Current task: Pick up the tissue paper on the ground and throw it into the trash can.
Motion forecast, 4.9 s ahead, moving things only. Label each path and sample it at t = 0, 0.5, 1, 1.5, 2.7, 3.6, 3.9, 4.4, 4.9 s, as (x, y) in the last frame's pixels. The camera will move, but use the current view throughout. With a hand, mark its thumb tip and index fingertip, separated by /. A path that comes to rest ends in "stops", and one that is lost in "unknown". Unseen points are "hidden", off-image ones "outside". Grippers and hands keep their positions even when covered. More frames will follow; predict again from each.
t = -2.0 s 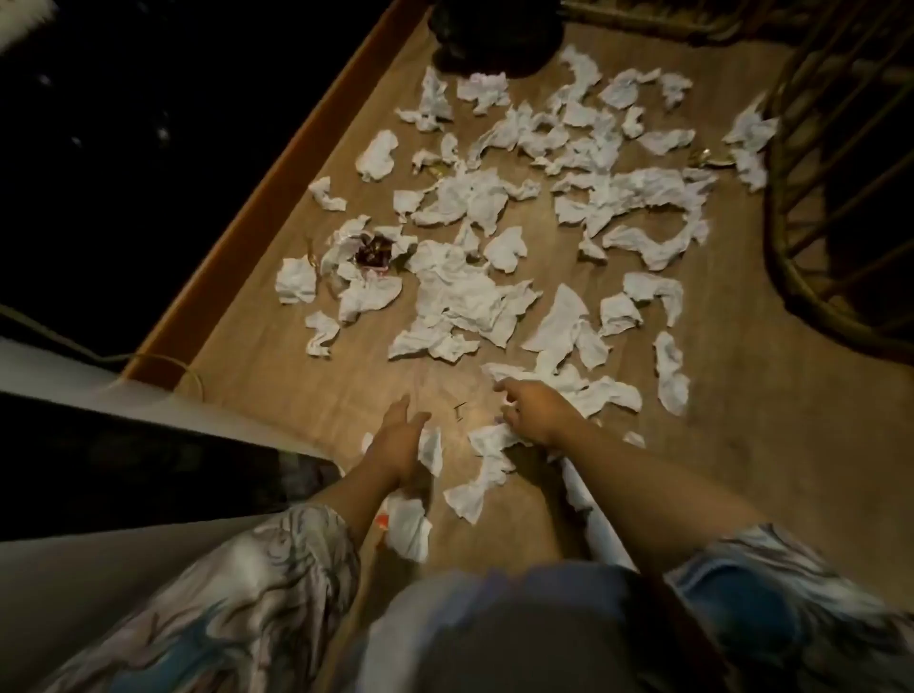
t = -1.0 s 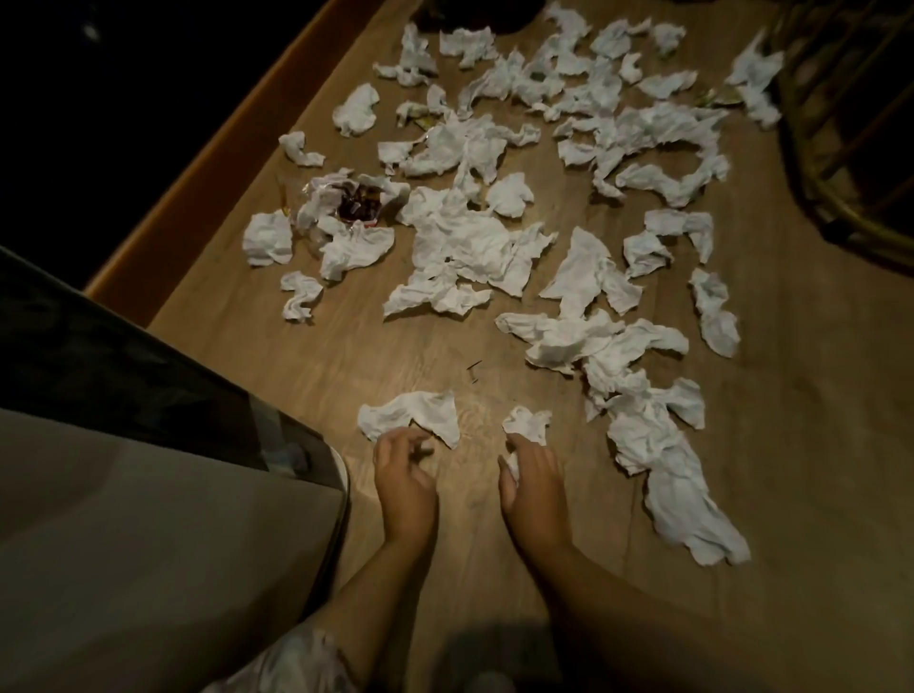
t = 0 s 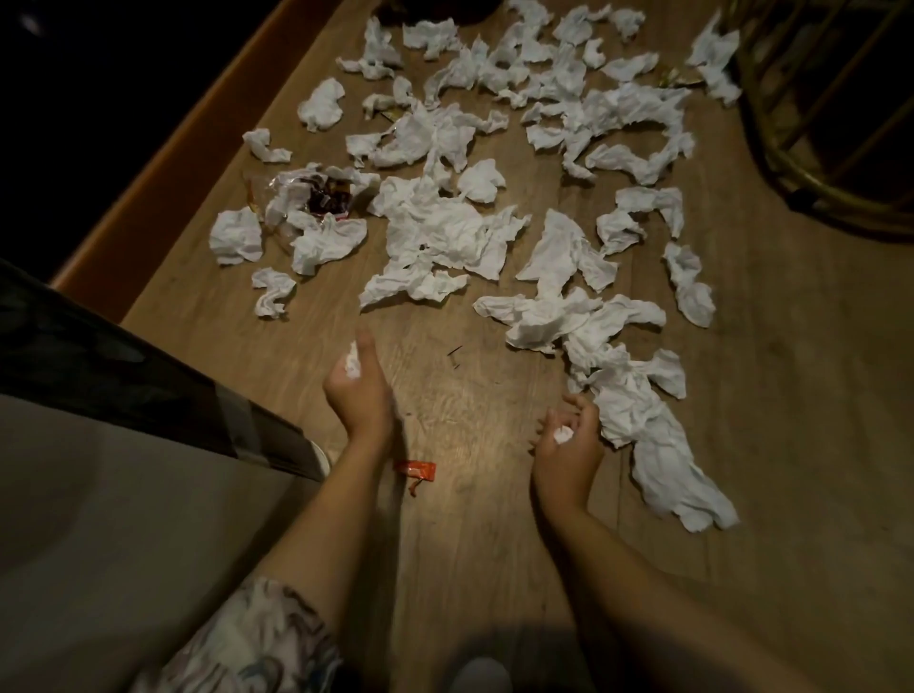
crumpled white tissue wad: (353, 361) (427, 493) (453, 477) (558, 418) (527, 403) (500, 386) (488, 373) (570, 337) (572, 258)
crumpled white tissue wad: (563, 434) (590, 472) (690, 486) (662, 461) (614, 374) (669, 381) (668, 330) (640, 350) (731, 272)
small red wrapper: (417, 470) (449, 487) (474, 474) hidden (506, 422) (500, 389) (501, 374) hidden hidden
left hand: (356, 327)/(376, 363) (444, 498)/(431, 468) (456, 481)/(459, 466) (595, 415)/(580, 426) (549, 419)/(522, 396) (534, 387)/(507, 386) (508, 365)/(502, 366) (554, 346)/(564, 299) (561, 200)/(555, 238)
right hand: (552, 412)/(560, 398) (578, 440)/(576, 437) (680, 461)/(684, 455) (639, 463)/(669, 462) (589, 372)/(624, 352) (640, 361)/(649, 370) (649, 324)/(672, 300) (610, 362)/(624, 353) (702, 241)/(705, 281)

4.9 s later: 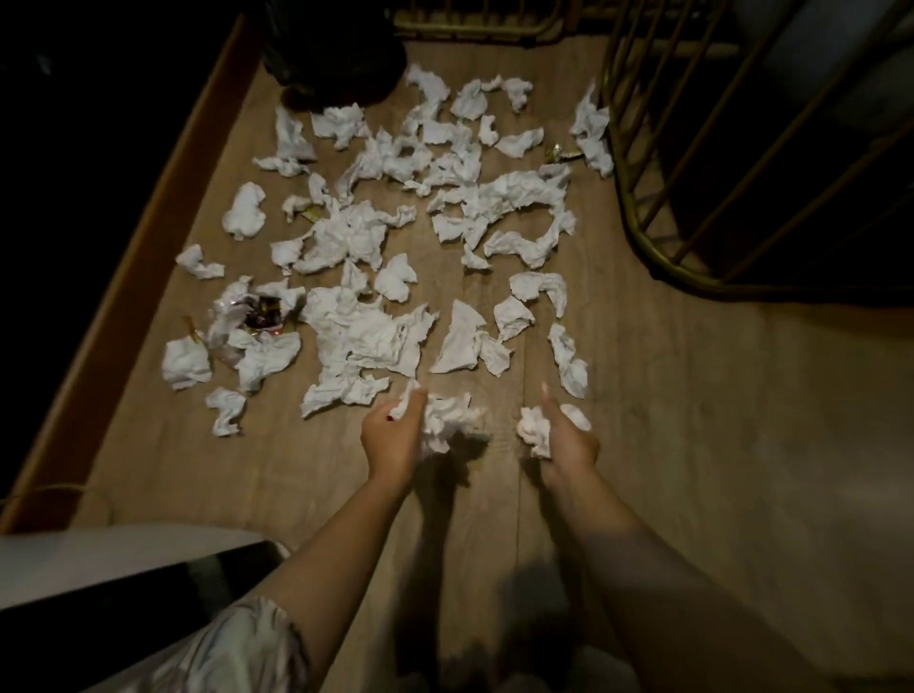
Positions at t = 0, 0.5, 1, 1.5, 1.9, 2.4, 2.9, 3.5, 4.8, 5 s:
crumpled white tissue wad: (440, 417) (400, 270) hidden hidden hidden outside outside outside outside outside
crumpled white tissue wad: (544, 427) (815, 205) hidden hidden hidden outside outside hidden hidden hidden
left hand: (421, 386)/(424, 406) (576, 20)/(451, 146) unknown
right hand: (532, 393)/(546, 408) (640, 146)/(633, 142) unknown

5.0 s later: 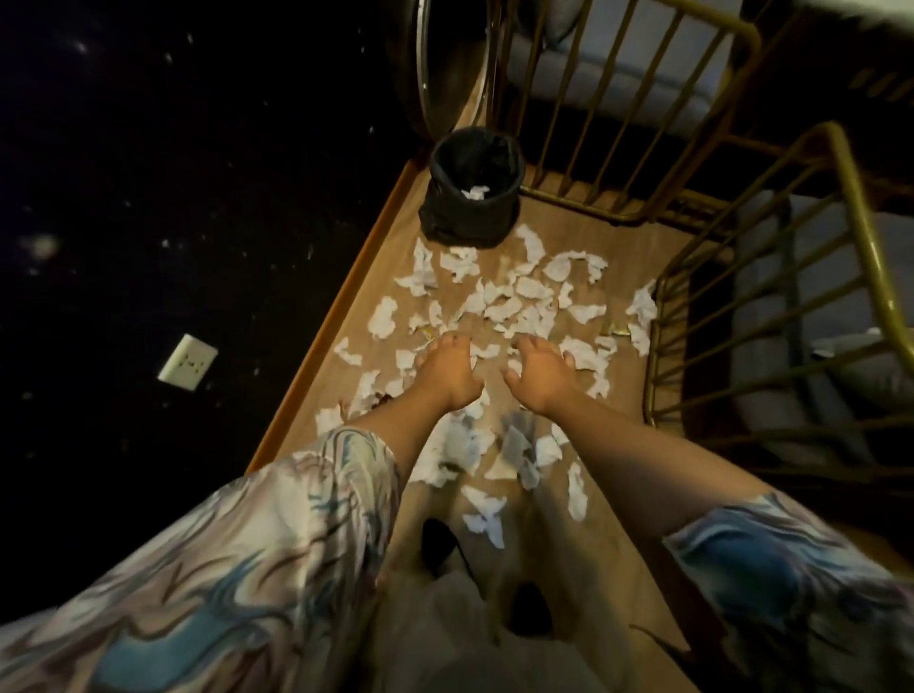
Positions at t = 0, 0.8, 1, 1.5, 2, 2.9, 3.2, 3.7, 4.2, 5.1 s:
large white tissue bundle: (511, 457) (511, 457) (511, 457) (507, 462) (513, 468) (555, 483) (570, 486) (531, 476) (447, 456) (440, 456)
left hand: (483, 378)/(465, 333) (480, 477)/(469, 447) (479, 458)/(471, 434) (509, 456)/(506, 435) (499, 467)/(500, 460) (498, 532)/(505, 505) (490, 511)/(493, 499) (478, 446)/(480, 455) (421, 450)/(424, 438) (426, 478)/(418, 467)
right hand: (503, 367)/(515, 344) (504, 460)/(509, 439) (498, 442)/(499, 425) (515, 438)/(516, 421) (524, 482)/(523, 468) (563, 479)/(572, 479) (565, 496)/(571, 498) (531, 477)/(526, 475) (471, 447)/(461, 425) (467, 476)/(460, 467)

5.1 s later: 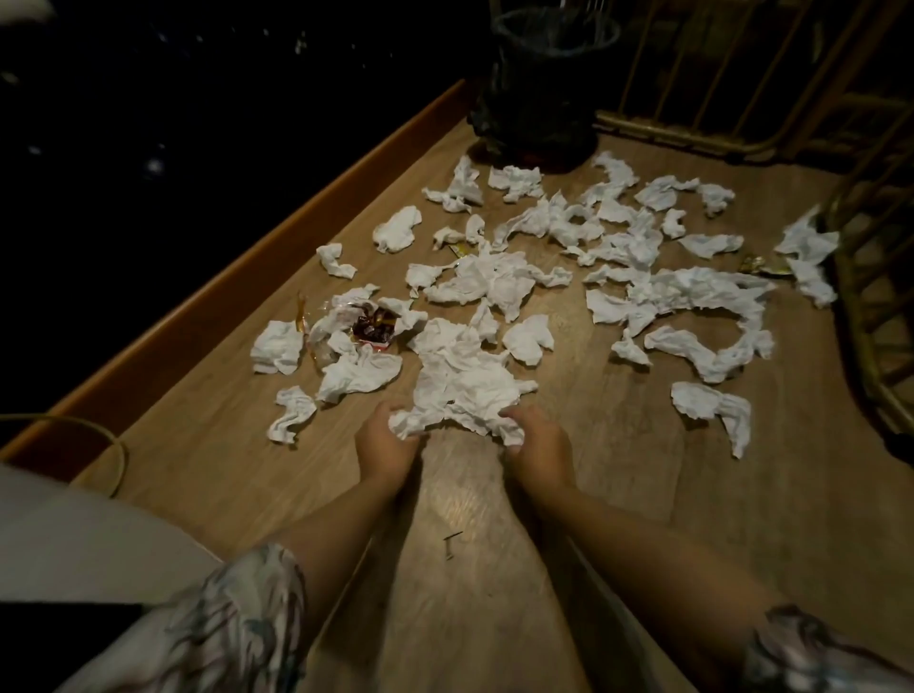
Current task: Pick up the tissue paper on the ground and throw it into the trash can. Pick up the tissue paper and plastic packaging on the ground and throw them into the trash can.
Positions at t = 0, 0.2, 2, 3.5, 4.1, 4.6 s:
large white tissue bundle: (460, 393) (477, 375) (574, 9) hidden hidden hidden
crumpled white tissue wad: (291, 413) (291, 413) hidden (298, 406) (307, 415) (283, 320)
left hand: (426, 436)/(412, 411) (468, 352)/(445, 360) outside/(543, 17) (322, 395)/(302, 401) (311, 434)/(311, 410) (293, 308)/(284, 321)
right hand: (509, 440)/(497, 417) (509, 359)/(518, 363) outside/(578, 2) (337, 371)/(315, 353) (368, 353)/(350, 358) (353, 252)/(376, 275)

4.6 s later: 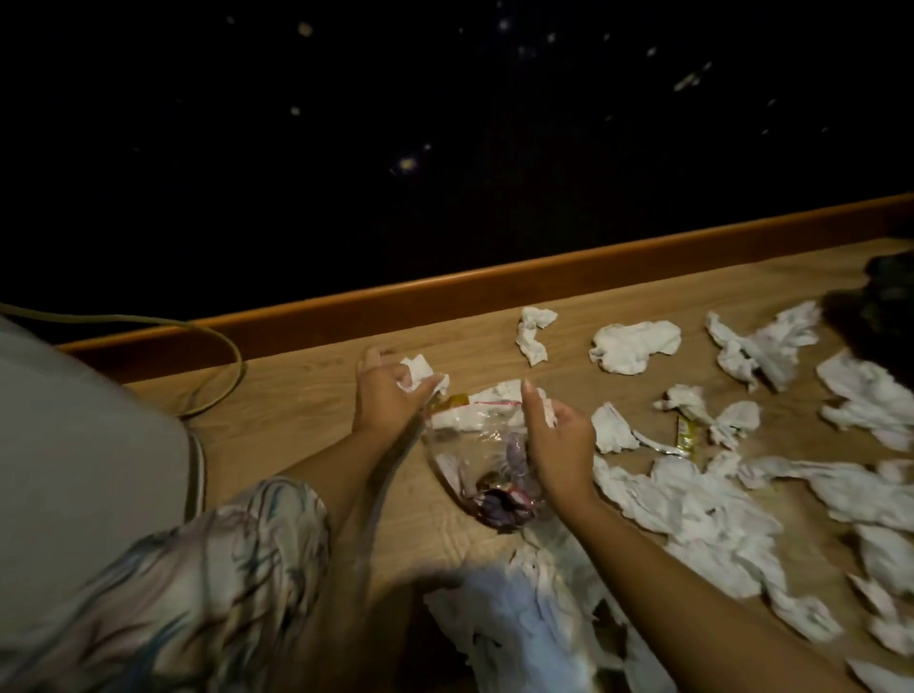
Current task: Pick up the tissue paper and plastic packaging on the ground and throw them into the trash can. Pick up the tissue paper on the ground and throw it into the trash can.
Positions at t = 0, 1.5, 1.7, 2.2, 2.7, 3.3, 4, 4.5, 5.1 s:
crumpled white tissue wad: (420, 376) (402, 435) (429, 430) (562, 320) (733, 404) outside outside hidden hidden
clear plastic packaging with tissue: (490, 464) (490, 510) (498, 446) (642, 386) (746, 395) outside outside outside outside
left hand: (436, 374)/(416, 381) (400, 451)/(404, 442) (426, 424)/(426, 418) (623, 308)/(588, 321) (770, 370)/(757, 386) outside outside outside (664, 289)/(668, 286)
right hand: (529, 385)/(533, 429) (493, 541)/(482, 502) (511, 462)/(504, 427) (727, 314)/(713, 341) (862, 318)/(832, 348) outside outside outside (703, 300)/(695, 303)

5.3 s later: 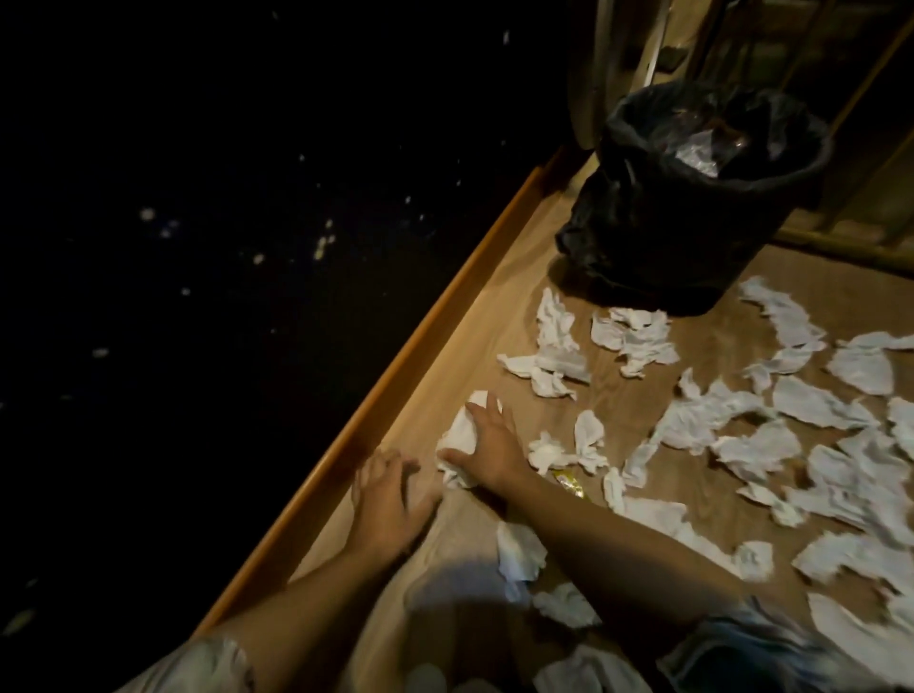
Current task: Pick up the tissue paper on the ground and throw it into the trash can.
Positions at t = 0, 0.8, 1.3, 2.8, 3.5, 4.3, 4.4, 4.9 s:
crumpled white tissue wad: (412, 531) (522, 553) (487, 492) (552, 442) (601, 353) (786, 26) (770, 29) (718, 53)
crumpled white tissue wad: (464, 436) (580, 435) (545, 467) (646, 446) (687, 386) outside (885, 145) (722, 146)
left hand: (438, 488)/(423, 461) (533, 571)/(534, 524) (504, 484)/(506, 485) (535, 416)/(531, 440) (634, 309)/(609, 315) (766, 39)/(755, 23) (748, 40)/(746, 8) (710, 80)/(722, 48)
right hand: (440, 451)/(467, 404) (562, 413)/(565, 451) (528, 464)/(539, 456) (617, 431)/(623, 431) (695, 311)/(684, 342) outside (904, 166)/outside (751, 126)/(748, 130)

